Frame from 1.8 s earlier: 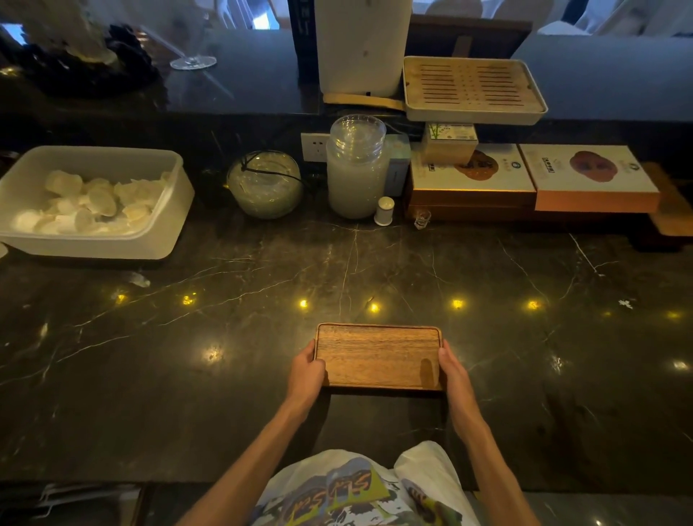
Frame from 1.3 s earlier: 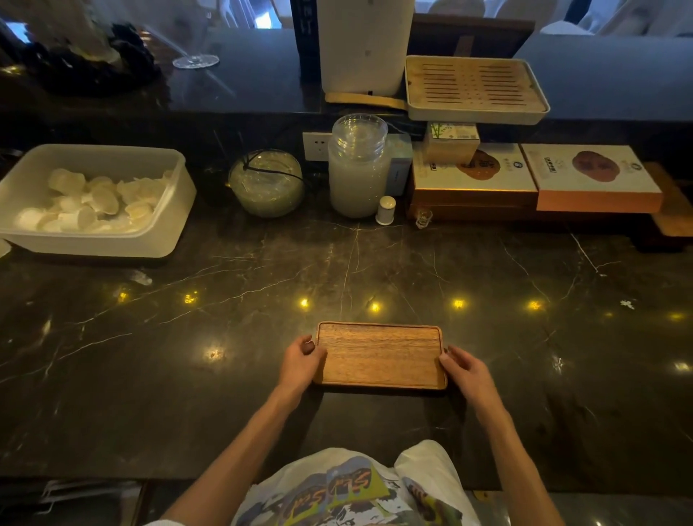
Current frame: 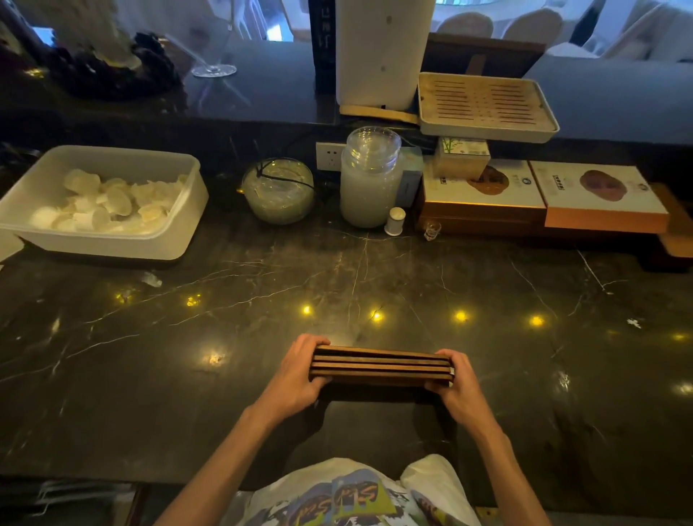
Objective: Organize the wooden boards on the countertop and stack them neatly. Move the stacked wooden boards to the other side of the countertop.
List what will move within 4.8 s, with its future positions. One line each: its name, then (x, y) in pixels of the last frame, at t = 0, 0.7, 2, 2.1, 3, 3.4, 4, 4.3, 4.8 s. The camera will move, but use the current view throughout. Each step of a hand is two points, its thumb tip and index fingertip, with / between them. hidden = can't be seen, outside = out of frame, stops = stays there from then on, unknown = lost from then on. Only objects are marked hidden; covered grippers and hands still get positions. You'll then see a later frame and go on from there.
stack of rectangular wooden boards: (382, 367) (385, 367) (375, 368) (375, 365) (400, 419) outside outside outside outside
left hand: (332, 377)/(332, 349) (359, 376)/(361, 347) (336, 381)/(325, 352) (334, 379)/(326, 349) (340, 384)/(336, 363) (389, 461)/(381, 441) outside outside outside
right hand: (430, 386)/(432, 359) (362, 379)/(387, 326) (410, 388)/(419, 364) (410, 386)/(419, 362) (490, 382)/(490, 335) (411, 518)/(412, 487) outside outside outside

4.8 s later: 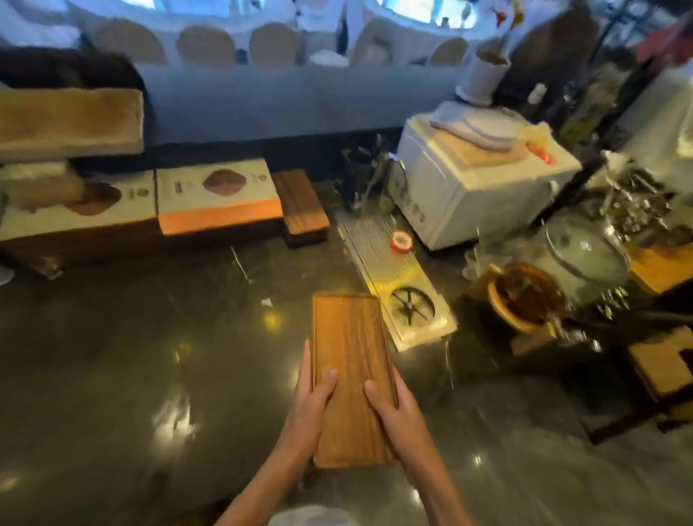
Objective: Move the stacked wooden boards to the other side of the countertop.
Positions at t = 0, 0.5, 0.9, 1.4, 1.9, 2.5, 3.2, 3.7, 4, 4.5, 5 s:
stack of rectangular wooden boards: (352, 377) (346, 260) (330, 191) (304, 186) stops
left hand: (337, 367)/(309, 337) (335, 265)/(307, 256) (312, 209)/(302, 212) (293, 211)/(286, 223) (293, 222)/(286, 221) (288, 224)/(283, 225) (284, 219)/(288, 220) (282, 222)/(279, 228) (288, 217)/(291, 219) (294, 204)/(296, 218) (289, 209)/(293, 220)
right hand: (362, 383)/(371, 358) (354, 269)/(354, 264) (337, 199)/(339, 193) (311, 192)/(318, 186) (308, 197)/(319, 188) (308, 192)/(312, 188) (304, 171)/(301, 176) (315, 199)/(313, 200) (313, 201)/(312, 202) (316, 199)/(313, 214) (320, 201)/(310, 211)

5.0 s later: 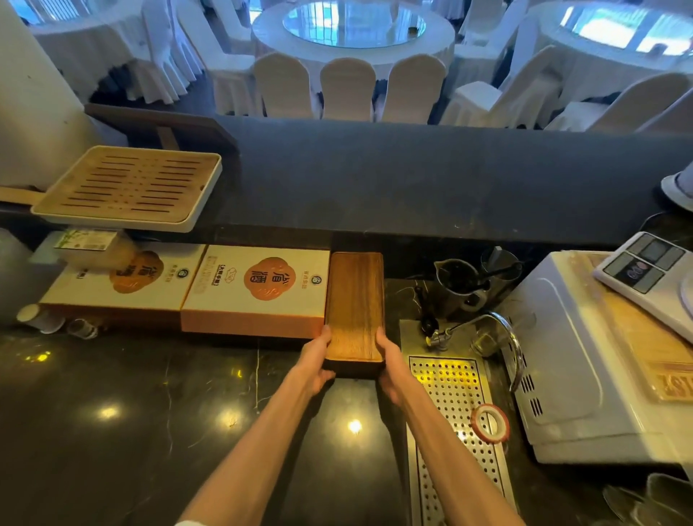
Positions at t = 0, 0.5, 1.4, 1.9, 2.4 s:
left hand: (332, 327)/(338, 335) (338, 321)/(346, 332) (336, 324)/(346, 332) (340, 330)/(341, 334) (344, 386)/(336, 343)
right hand: (376, 328)/(359, 336) (372, 261)/(355, 270) (369, 267)/(362, 271) (373, 326)/(364, 328) (364, 391)/(384, 348)

